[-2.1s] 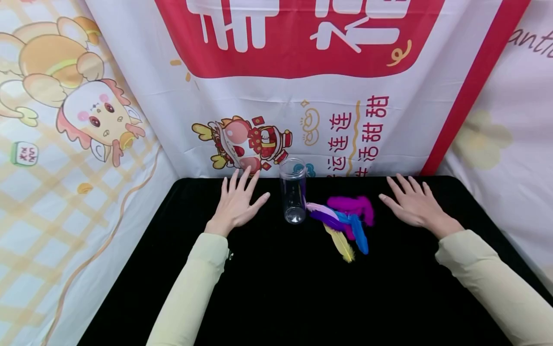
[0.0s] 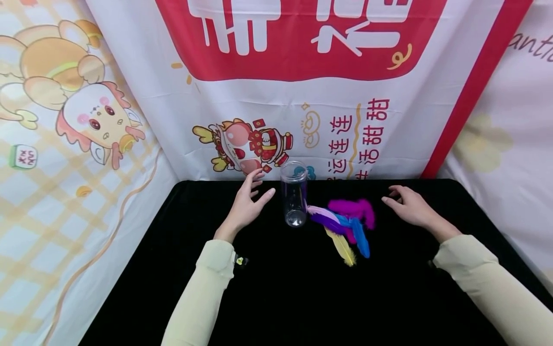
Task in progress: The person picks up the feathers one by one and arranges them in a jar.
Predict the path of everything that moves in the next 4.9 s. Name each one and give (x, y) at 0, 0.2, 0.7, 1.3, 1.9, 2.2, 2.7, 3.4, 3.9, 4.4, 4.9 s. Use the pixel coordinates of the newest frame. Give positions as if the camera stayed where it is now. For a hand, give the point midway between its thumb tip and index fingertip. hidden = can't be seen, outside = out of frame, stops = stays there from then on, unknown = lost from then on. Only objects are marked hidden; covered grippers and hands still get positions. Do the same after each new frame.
left hand: (264, 178) (264, 177) (266, 174) (273, 173) (278, 172) (280, 172) (284, 173) (287, 173) stops
right hand: (380, 192) (378, 193) (375, 197) (373, 201) (369, 205) (366, 207) (363, 209) (364, 211) (363, 210) (364, 210) (367, 206)

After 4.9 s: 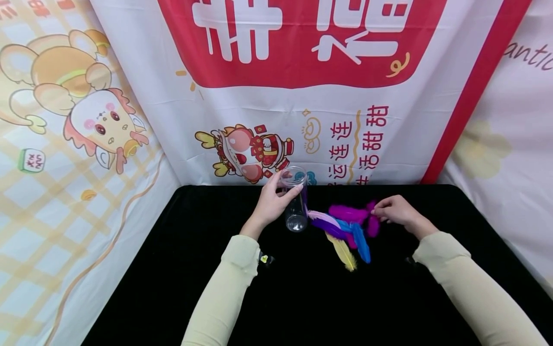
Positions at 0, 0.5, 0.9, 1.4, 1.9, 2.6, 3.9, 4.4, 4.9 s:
magenta feather: (373, 219) (374, 215) (373, 211) (372, 206) (370, 200) (365, 196) (356, 187) (349, 182) (341, 174)
right hand: (367, 211) (368, 207) (368, 203) (367, 199) (364, 191) (362, 186) (352, 180) (345, 175) (338, 168)

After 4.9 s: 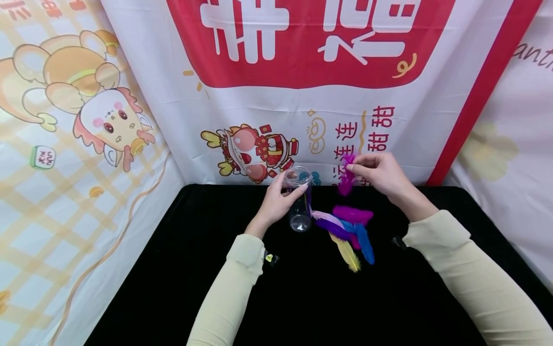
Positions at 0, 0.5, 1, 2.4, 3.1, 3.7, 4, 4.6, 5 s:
magenta feather: (347, 175) (343, 168) (340, 166) (325, 153) (316, 157) (312, 163) (309, 167) (306, 172) (305, 176)
right hand: (344, 168) (340, 162) (337, 158) (322, 145) (314, 149) (310, 158) (308, 163) (305, 169) (303, 170)

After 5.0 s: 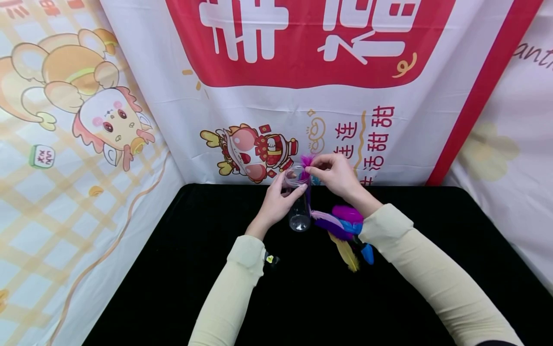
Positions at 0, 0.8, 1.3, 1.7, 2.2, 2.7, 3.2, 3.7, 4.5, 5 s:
magenta feather: (304, 176) (300, 216) stops
right hand: (302, 169) (300, 170) (307, 172) (314, 175) (322, 179) (332, 188) (340, 198) (345, 203) (353, 212) (354, 221)

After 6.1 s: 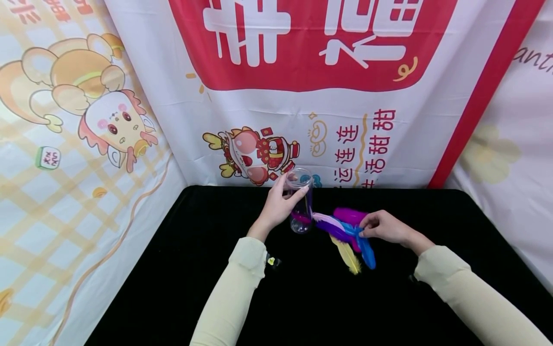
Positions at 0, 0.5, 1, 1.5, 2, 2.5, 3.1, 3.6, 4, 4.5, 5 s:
blue feather: (366, 249) (367, 250) (368, 252) (369, 247) (370, 238) (371, 229) (371, 222) (368, 218) (367, 216) (365, 214) (361, 212)
right hand: (355, 232) (352, 234) (353, 234) (356, 229) (359, 222) (363, 212) (364, 204) (363, 201) (362, 199) (359, 198) (357, 195)

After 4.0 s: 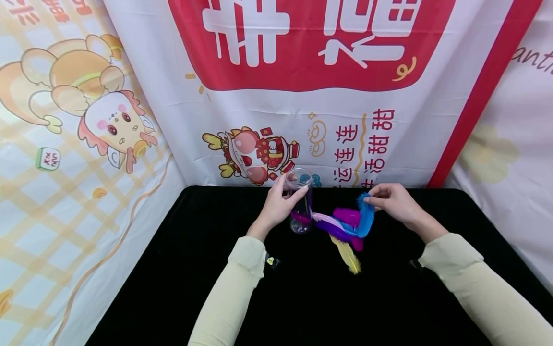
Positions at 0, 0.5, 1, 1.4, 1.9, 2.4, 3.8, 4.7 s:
blue feather: (366, 215) (364, 214) (361, 212) (357, 207) (355, 201) (350, 195) (341, 183) (335, 176)
right hand: (361, 199) (359, 197) (356, 195) (352, 190) (350, 184) (345, 179) (338, 167) (333, 159)

